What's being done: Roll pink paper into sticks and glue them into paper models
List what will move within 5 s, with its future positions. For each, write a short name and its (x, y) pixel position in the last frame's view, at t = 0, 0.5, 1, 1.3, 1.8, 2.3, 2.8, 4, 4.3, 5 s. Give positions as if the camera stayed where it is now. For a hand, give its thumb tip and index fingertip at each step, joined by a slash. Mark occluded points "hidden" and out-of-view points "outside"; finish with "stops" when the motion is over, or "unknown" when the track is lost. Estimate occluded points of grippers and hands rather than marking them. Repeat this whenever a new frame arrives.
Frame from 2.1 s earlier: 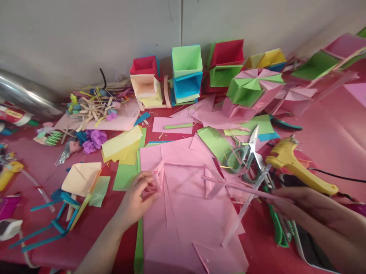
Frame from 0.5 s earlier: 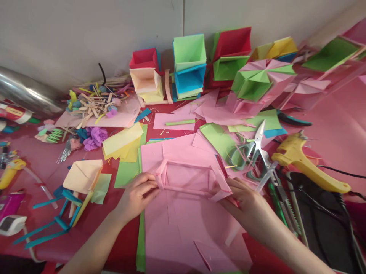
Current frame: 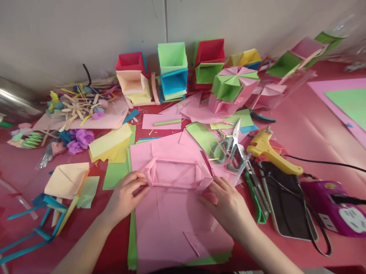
pink paper stand with triangular ends: (176, 171) (177, 170) (176, 171) (176, 171) (176, 172) (174, 137) (181, 132) (182, 136) stops
rolled pink paper stick: (176, 188) (176, 187) (177, 188) (177, 188) (176, 189) (175, 154) (181, 150) (182, 156) stops
left hand: (148, 185)/(149, 186) (148, 187)/(148, 187) (149, 187)/(149, 188) (149, 187)/(150, 189) (149, 188)/(149, 191) (146, 157)/(145, 156) (154, 153)/(154, 150) (155, 158)/(153, 156) stops
right hand: (202, 193)/(203, 190) (207, 189)/(204, 193) (204, 189)/(205, 194) (204, 187)/(205, 192) (203, 191)/(205, 195) (203, 155)/(206, 158) (211, 148)/(211, 150) (215, 156)/(221, 154) stops

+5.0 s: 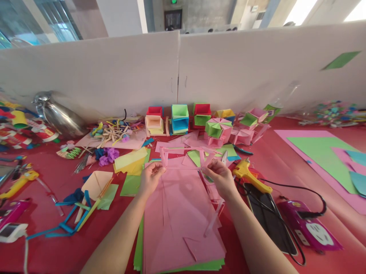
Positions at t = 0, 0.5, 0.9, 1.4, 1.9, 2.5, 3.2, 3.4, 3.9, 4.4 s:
pink paper stand with triangular ends: (184, 155) (183, 155) (184, 156) (185, 154) (184, 156) (179, 155) (178, 157) (171, 151) (172, 152) (174, 153)
left hand: (165, 168)/(164, 167) (164, 168)/(164, 167) (165, 167)/(163, 166) (164, 166)/(162, 163) (160, 162)/(160, 168) (161, 167)/(160, 164) (162, 167)/(159, 163) (158, 165)/(155, 161) (159, 165)/(156, 161) (160, 166)/(158, 162)
right hand: (203, 167)/(209, 168) (202, 168)/(208, 169) (203, 167)/(210, 167) (204, 167)/(207, 167) (206, 167)/(208, 168) (207, 169)/(207, 160) (198, 173)/(200, 180) (216, 182)/(217, 186) (197, 196)/(194, 198) (195, 204)/(192, 191)

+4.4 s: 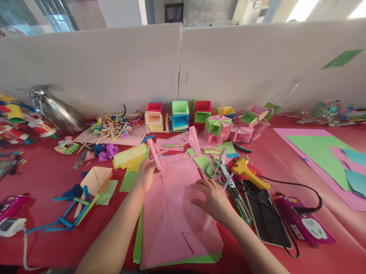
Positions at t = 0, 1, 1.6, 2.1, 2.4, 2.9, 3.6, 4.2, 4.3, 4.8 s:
pink paper stand with triangular ends: (174, 149) (178, 152) (179, 152) (177, 150) (175, 142) stops
left hand: (160, 162)/(158, 158) (165, 165)/(163, 160) (165, 165)/(163, 160) (164, 164)/(162, 159) (158, 147)/(159, 145) unknown
right hand: (194, 200)/(191, 187) (194, 188)/(192, 186) (207, 173)/(201, 172) (227, 168)/(226, 177) (230, 165)/(232, 177) (219, 172)/(216, 173) (220, 184)/(216, 190) (198, 169)/(193, 152) (199, 174)/(193, 158) (250, 168)/(246, 168)

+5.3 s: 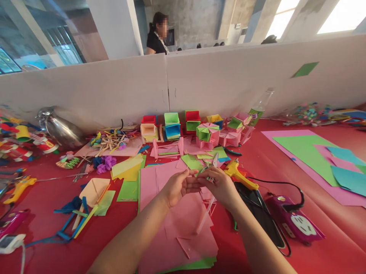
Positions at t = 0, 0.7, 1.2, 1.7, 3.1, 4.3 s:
small pink paper sheet: (183, 206) (183, 206) (183, 206) (183, 206) (168, 186) (169, 183)
left hand: (189, 170)/(199, 172) (175, 178)/(176, 175) (175, 255)/(177, 215) (171, 235)/(172, 219) (151, 207)/(166, 204) (163, 216)/(167, 214)
right hand: (199, 175)/(197, 178) (216, 160)/(221, 145) (208, 212)/(212, 215) (206, 232)/(193, 216) (193, 201)/(181, 199) (183, 211)/(177, 212)

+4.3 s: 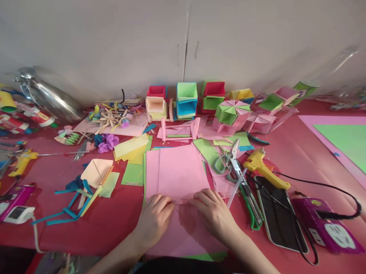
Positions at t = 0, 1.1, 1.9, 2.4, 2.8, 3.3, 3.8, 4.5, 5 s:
left hand: (172, 207)/(177, 205) (168, 198)/(170, 204) (169, 205)/(171, 206) (170, 204)/(170, 204) (168, 199)/(169, 203) (165, 197)/(170, 202) (167, 198)/(169, 201) (168, 192)/(170, 195) (168, 197)/(168, 199)
right hand: (195, 205)/(188, 204) (194, 193)/(198, 197) (188, 202)/(188, 201) (190, 201)/(188, 200) (191, 197)/(195, 199) (196, 194)/(199, 196) (192, 198)/(192, 199) (195, 193)/(194, 197) (194, 197)/(193, 201)

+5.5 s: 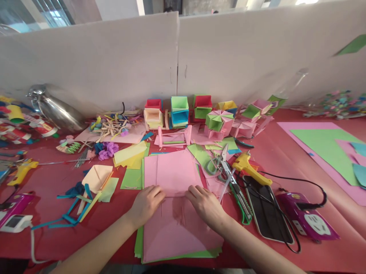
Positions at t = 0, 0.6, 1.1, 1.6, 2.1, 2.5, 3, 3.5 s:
small pink paper sheet: (176, 174) (176, 172) (175, 172) (176, 172) (174, 173) (175, 171) (184, 170) (181, 171)
left hand: (163, 197)/(165, 199) (158, 192)/(163, 195) (157, 195)/(163, 196) (161, 192)/(163, 197) (173, 189)/(178, 196) (168, 173)/(168, 178) (171, 169)/(169, 175) (168, 168)/(167, 175)
right hand: (191, 196)/(190, 201) (188, 187)/(189, 190) (189, 194)/(189, 196) (185, 191)/(187, 194) (181, 195)/(182, 198) (193, 188)/(189, 187) (222, 172)/(224, 173) (225, 157)/(225, 161)

